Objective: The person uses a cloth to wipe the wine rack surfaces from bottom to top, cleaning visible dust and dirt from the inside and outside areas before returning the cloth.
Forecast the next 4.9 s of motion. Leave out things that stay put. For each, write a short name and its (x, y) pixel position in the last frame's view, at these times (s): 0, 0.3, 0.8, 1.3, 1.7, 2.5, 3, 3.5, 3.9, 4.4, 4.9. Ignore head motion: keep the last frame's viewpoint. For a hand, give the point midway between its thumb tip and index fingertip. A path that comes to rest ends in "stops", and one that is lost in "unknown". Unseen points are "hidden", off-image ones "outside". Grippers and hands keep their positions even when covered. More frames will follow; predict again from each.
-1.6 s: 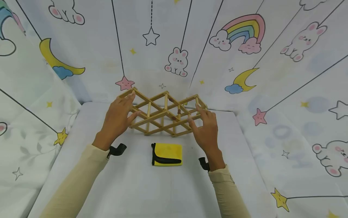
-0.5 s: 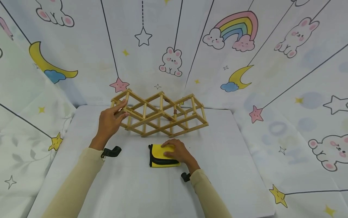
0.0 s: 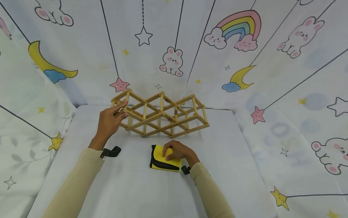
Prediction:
yellow cloth with black trim: (165, 157) (166, 163) (178, 141) (207, 131) (203, 129) (192, 128) (176, 135) (174, 134) (173, 132) (169, 132) (159, 127)
right hand: (165, 159) (164, 164) (178, 138) (208, 125) (207, 124) (189, 127) (181, 129) unknown

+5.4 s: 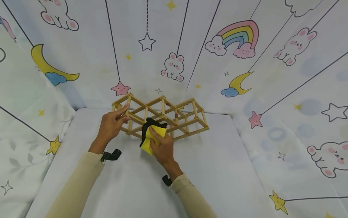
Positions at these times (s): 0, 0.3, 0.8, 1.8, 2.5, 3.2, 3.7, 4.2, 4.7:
yellow cloth with black trim: (154, 134) (150, 137) (142, 134) (152, 133) (148, 138) (132, 133) (127, 139) (123, 148) (128, 146)
left hand: (130, 111) (129, 111) (128, 112) (134, 114) (134, 105) stops

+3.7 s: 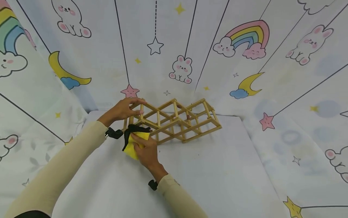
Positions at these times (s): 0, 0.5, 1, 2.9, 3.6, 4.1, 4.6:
yellow cloth with black trim: (136, 140) (132, 149) (137, 148) (154, 150) (169, 145) (187, 140) (182, 148)
right hand: (135, 137) (129, 143) (135, 144) (154, 145) (168, 141) (187, 137) (183, 142)

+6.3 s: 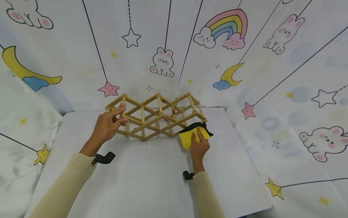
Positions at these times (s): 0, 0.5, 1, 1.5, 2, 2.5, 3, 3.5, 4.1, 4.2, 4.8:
yellow cloth with black trim: (195, 134) (178, 140) (169, 145) (171, 141) (171, 141) (166, 137) (152, 139) (148, 146) (136, 147) (134, 150) (140, 149)
right hand: (193, 131) (182, 134) (171, 136) (171, 135) (172, 132) (164, 133) (152, 135) (150, 140) (135, 140) (135, 142) (138, 141)

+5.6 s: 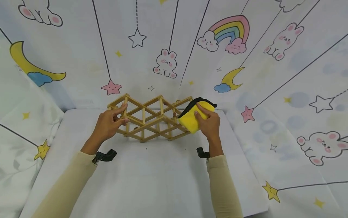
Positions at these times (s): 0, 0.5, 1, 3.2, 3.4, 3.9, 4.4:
yellow cloth with black trim: (196, 114) (198, 116) hidden (196, 107) (191, 96) (181, 100) hidden
left hand: (128, 112) (124, 118) stops

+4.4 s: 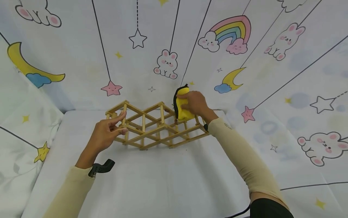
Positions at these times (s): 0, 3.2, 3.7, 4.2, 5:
yellow cloth with black trim: hidden (179, 106) (180, 112) (180, 116) (165, 106)

